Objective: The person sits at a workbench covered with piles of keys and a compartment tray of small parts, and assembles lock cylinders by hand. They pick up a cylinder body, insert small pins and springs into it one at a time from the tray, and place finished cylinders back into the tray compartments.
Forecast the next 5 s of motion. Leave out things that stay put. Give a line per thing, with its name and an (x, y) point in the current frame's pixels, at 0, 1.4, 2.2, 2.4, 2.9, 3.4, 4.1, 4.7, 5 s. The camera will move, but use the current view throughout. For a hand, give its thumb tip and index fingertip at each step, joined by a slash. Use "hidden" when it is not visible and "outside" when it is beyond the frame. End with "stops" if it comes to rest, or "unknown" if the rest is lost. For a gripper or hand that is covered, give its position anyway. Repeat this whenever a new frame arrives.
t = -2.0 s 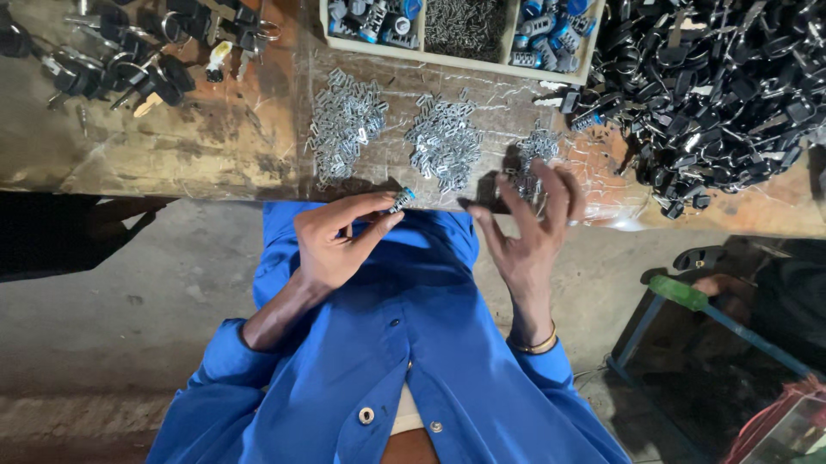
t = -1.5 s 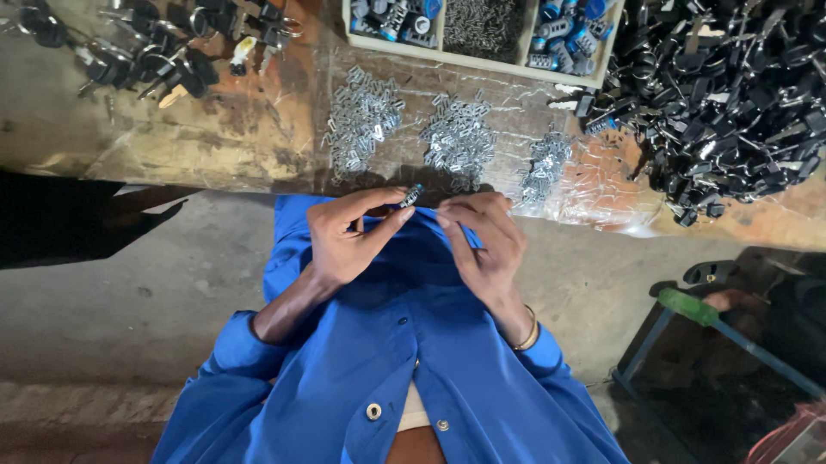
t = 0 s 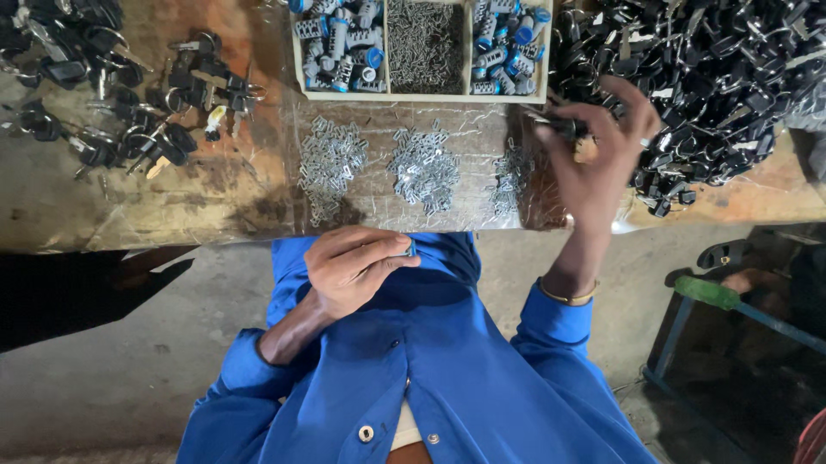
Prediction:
blue-capped lock cylinder: (409, 249) (419, 240) (501, 168) (500, 168) (477, 252) (458, 248) hidden hidden hidden
bunch of black-headed keys: (563, 126) (458, 233) (461, 205) (460, 207) (435, 271) (502, 250) (537, 122) (541, 128) (541, 128)
left hand: (412, 260)/(401, 240) (413, 246)/(365, 229) (449, 268)/(442, 238) (433, 272)/(460, 263) (418, 296)/(416, 279) (449, 258)/(456, 233) (448, 166)/(458, 127) (513, 91)/(532, 59) (516, 87)/(528, 57)
right hand: (536, 136)/(564, 115) (449, 215)/(440, 208) (500, 168)/(491, 151) (498, 172)/(485, 155) (509, 243)/(476, 248) (477, 250)/(481, 225) (531, 129)/(548, 104) (553, 144)/(565, 133) (509, 198)/(538, 162)

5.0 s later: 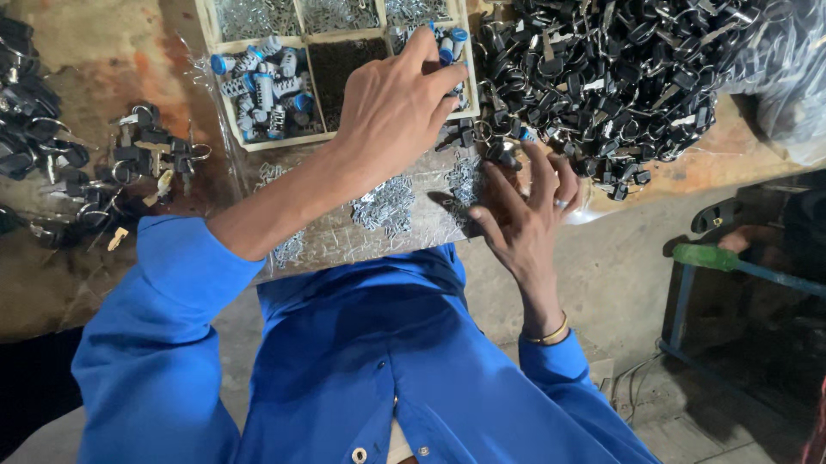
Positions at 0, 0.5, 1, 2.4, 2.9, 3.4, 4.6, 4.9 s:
blue-capped lock cylinder: hidden hidden hidden (452, 99) (449, 96) (441, 93) (348, 59) (325, 56)
blue-capped lock cylinder: hidden hidden hidden (430, 105) (416, 107) (409, 102) hidden hidden
left hand: (451, 102)/(456, 73) (455, 109)/(458, 93) (455, 113)/(456, 103) (453, 109)/(453, 95) (451, 106)/(448, 90) (448, 102)/(446, 85) (339, 60)/(346, 34) (320, 75)/(312, 48)
right hand: (466, 207)/(489, 167) (452, 217)/(481, 158) (450, 226)/(472, 170) (456, 224)/(464, 182) (466, 236)/(492, 188) (445, 251)/(471, 206) (431, 116)/(423, 100) (348, 96)/(356, 75)

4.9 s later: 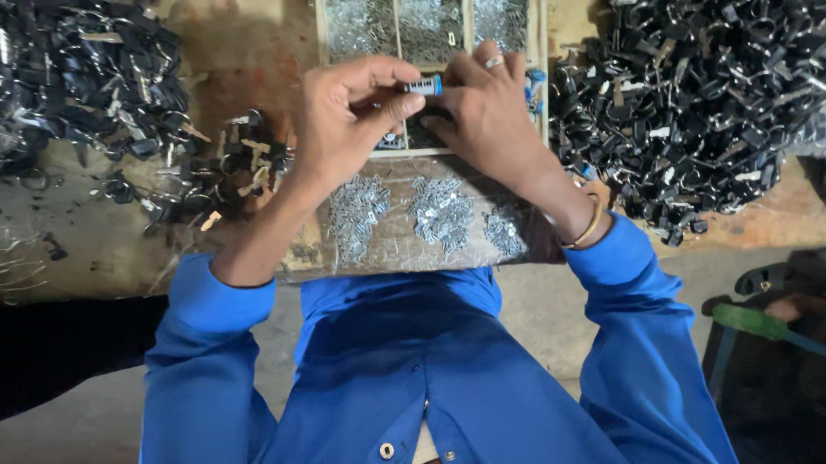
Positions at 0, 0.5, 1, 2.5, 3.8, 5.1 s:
blue-capped lock cylinder: (423, 86) (419, 99) (426, 103) (419, 112) (428, 105) (432, 98)
left hand: (416, 102)/(413, 79) (408, 115)/(408, 89) (416, 119)/(418, 100) (420, 122)/(412, 104) (418, 120)/(414, 103) (424, 115)/(419, 94)
right hand: (430, 122)/(440, 105) (452, 94)/(455, 81) (454, 82)/(462, 72) (433, 113)/(425, 100) (451, 85)/(458, 82) (457, 90)/(457, 76)

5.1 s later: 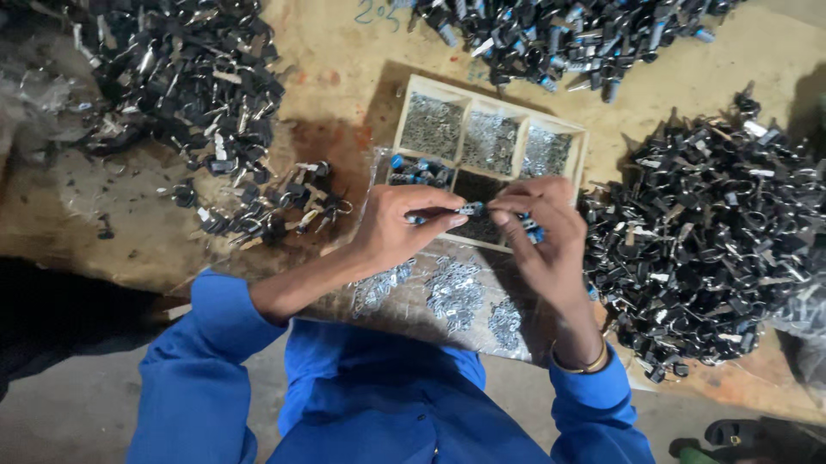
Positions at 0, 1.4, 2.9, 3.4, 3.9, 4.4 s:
left hand: (459, 221)/(460, 203) (448, 224)/(452, 209) stops
right hand: (494, 213)/(497, 203) (479, 203)/(487, 197) (471, 222)/(467, 211) (483, 208)/(483, 196) (483, 205)/(487, 198) (472, 225)/(465, 210)

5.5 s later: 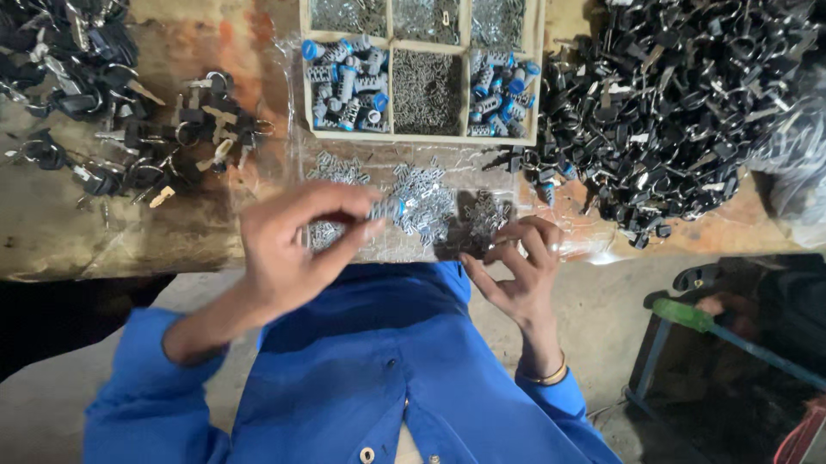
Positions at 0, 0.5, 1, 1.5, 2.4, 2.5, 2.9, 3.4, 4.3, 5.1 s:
blue-capped lock cylinder: (388, 209) (385, 269) (383, 262) (385, 260) (386, 265) (385, 266) (383, 264) (388, 263) (391, 261) (326, 264)
left hand: (372, 220)/(363, 207) (380, 281)/(375, 259) (379, 274)/(370, 257) (383, 273)/(374, 258) (380, 279)/(375, 265) (379, 278)/(373, 264) (380, 277)/(372, 262) (379, 277)/(376, 262) (379, 278)/(377, 261) (324, 278)/(313, 266)
right hand: (466, 254)/(489, 258) (447, 276)/(465, 244) (460, 271)/(464, 266) (419, 270)/(419, 262) (418, 268)/(423, 248) (415, 270)/(421, 251) (415, 272)/(416, 265) (401, 271)/(413, 255) (397, 276)/(409, 263) (353, 272)/(355, 236)

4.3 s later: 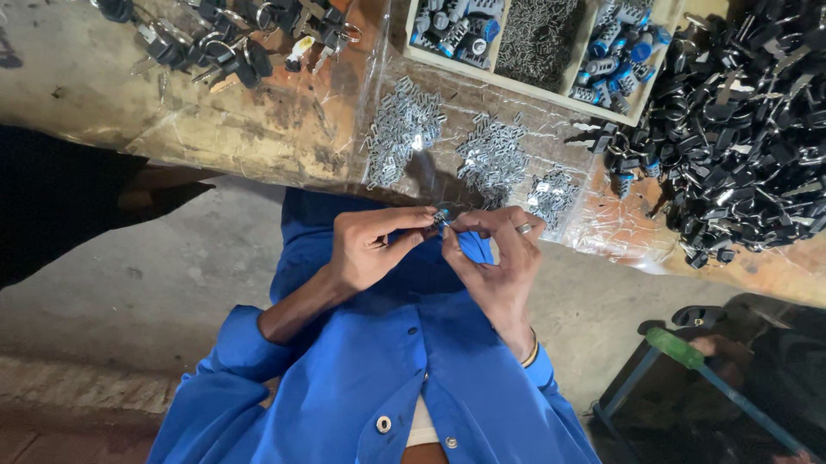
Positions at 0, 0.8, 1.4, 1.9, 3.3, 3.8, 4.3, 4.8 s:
blue-capped lock cylinder: (440, 218) (374, 204) (401, 211) (438, 213) (428, 215) (430, 214) (435, 215) (443, 217)
left hand: (422, 233)/(427, 214) (368, 218)/(361, 203) (395, 225)/(389, 208) (423, 227)/(424, 209) (420, 229)/(416, 212) (424, 228)/(418, 212) (428, 228)/(424, 211) (428, 231)/(432, 218)
right hand: (446, 233)/(465, 222) (402, 219)/(417, 180) (435, 221)/(436, 209) (454, 227)/(467, 222) (456, 230)/(476, 205) (452, 232)/(473, 207) (456, 231)/(465, 225) (445, 234)/(463, 228)

